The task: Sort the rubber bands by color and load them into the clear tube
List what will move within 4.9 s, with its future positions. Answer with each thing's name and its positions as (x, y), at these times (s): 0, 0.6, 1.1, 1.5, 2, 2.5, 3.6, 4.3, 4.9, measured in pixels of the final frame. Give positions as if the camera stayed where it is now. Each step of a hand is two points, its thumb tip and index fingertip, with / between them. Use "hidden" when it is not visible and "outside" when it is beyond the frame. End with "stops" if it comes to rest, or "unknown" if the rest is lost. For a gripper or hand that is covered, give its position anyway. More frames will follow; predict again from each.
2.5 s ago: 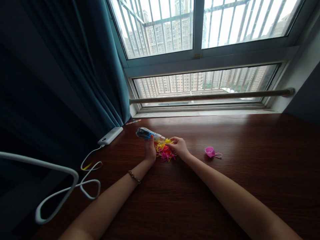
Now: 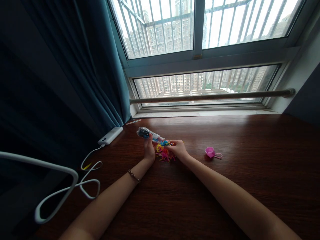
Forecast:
clear plastic tube: (150, 136) (150, 134) (148, 133) (152, 134) (156, 135) (154, 135) (153, 130) (152, 130) (157, 132)
left hand: (150, 135)/(154, 137) (155, 136)/(156, 134) (153, 135)/(153, 133) (155, 136)/(157, 135) (157, 136)/(159, 137) (155, 136)/(157, 137) (159, 135)/(155, 129) (155, 132)/(156, 133) (159, 134)/(160, 134)
right hand: (164, 146)/(164, 145) (167, 144)/(168, 142) (168, 142)/(167, 142) (161, 152)/(161, 139) (160, 148)/(160, 146) (163, 145)/(163, 147) (166, 145)/(167, 139) (163, 147)/(164, 134) (163, 146)/(161, 142)

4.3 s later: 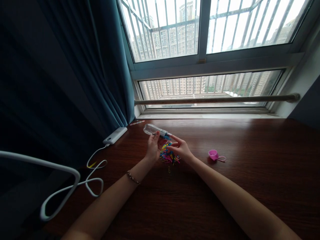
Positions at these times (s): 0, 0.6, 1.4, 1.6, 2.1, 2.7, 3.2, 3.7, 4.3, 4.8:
clear plastic tube: (157, 131) (162, 133) (157, 131) (158, 130) (161, 130) (163, 132) (159, 131) (157, 130) (165, 134) (196, 138)
left hand: (159, 133)/(160, 134) (163, 135)/(164, 135) (160, 132)/(159, 132) (162, 134)/(159, 128) (165, 135)/(163, 128) (164, 134)/(167, 134) (160, 132)/(162, 131) (162, 133)/(158, 127) (169, 138)/(168, 131) (198, 150)/(193, 131)
right hand: (167, 148)/(168, 135) (167, 147)/(165, 143) (170, 145)/(170, 144) (169, 147)/(172, 145) (169, 146)/(171, 139) (164, 153)/(165, 139) (168, 144)/(166, 141) (170, 143)/(169, 141) (178, 143)/(178, 134) (205, 140)/(204, 134)

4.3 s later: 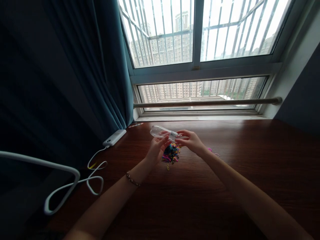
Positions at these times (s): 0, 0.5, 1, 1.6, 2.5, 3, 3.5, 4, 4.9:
clear plastic tube: (164, 133) (191, 136) (190, 142) (194, 140) stops
pink cap with loop: (210, 151) (210, 151) (208, 150) (208, 135) (205, 134) (205, 137) (205, 137) (205, 138) (205, 135)
left hand: (168, 137)/(167, 131) (194, 146)/(189, 130) (191, 139)/(192, 141) (195, 147)/(191, 138) (196, 147)/(192, 139) (196, 148)/(193, 139) (197, 148)/(194, 140) stops
right hand: (176, 141)/(176, 133) (199, 137)/(198, 132) (208, 157)/(206, 150) (208, 141)/(204, 130) (207, 141)/(203, 126) (208, 135)/(204, 125) (208, 139)/(203, 125) (207, 140)/(203, 126) (206, 141)/(203, 135)

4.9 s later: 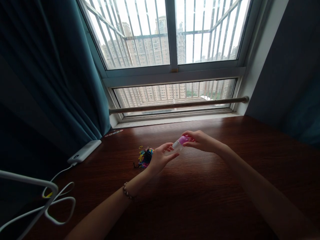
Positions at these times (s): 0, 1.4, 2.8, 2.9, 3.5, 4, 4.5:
clear plastic tube: (175, 145) (211, 135) (185, 139) (178, 137) (167, 138) stops
pink cap with loop: (183, 139) (213, 124) (188, 129) (181, 128) (165, 128) stops
left hand: (178, 154)/(176, 146) (181, 160)/(180, 151) (182, 170)/(182, 156) (182, 170)/(182, 157) (182, 171)/(181, 157) (191, 182)/(194, 174) (198, 218)/(194, 180)
right hand: (185, 146)/(182, 139) (209, 130)/(217, 119) (185, 135)/(192, 118) (179, 134)/(185, 118) (165, 136)/(170, 121) (168, 143)/(173, 130) (207, 225)/(194, 182)

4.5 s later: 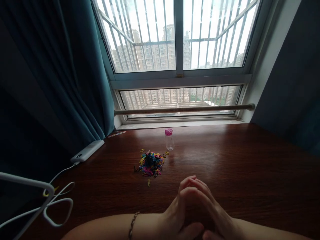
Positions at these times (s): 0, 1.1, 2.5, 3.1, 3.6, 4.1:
left hand: (199, 233)/(196, 190) outside/(217, 217) outside/(217, 219) stops
right hand: outside/(197, 192) outside/(180, 227) outside/(180, 228) outside/(180, 227) outside/(180, 228) (197, 239)/(180, 228)

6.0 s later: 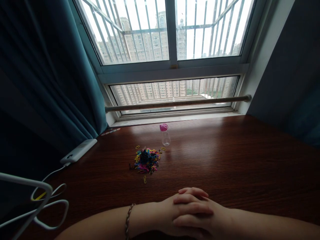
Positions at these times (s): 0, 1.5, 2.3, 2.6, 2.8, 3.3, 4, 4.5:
clear plastic tube: (165, 137) (165, 138) (197, 127) (201, 128) stops
pink cap with loop: (163, 127) (164, 128) (197, 118) (202, 119) stops
pile of colorful rubber bands: (146, 160) (146, 160) (146, 160) (146, 160) (146, 160) (150, 161) (182, 158) (184, 160)
left hand: outside/(212, 214) (187, 178)/(186, 191) (189, 179)/(188, 191) (189, 179)/(188, 191) (185, 178)/(186, 185) (147, 156)/(142, 148) (186, 151)/(187, 146) (168, 141)/(170, 138)
right hand: (194, 237)/(176, 226) (164, 145)/(172, 132) (195, 133)/(200, 128) (198, 133)/(203, 129) (197, 134)/(203, 129) (200, 140)/(205, 135) (203, 152)/(205, 147) (200, 155)/(201, 152)

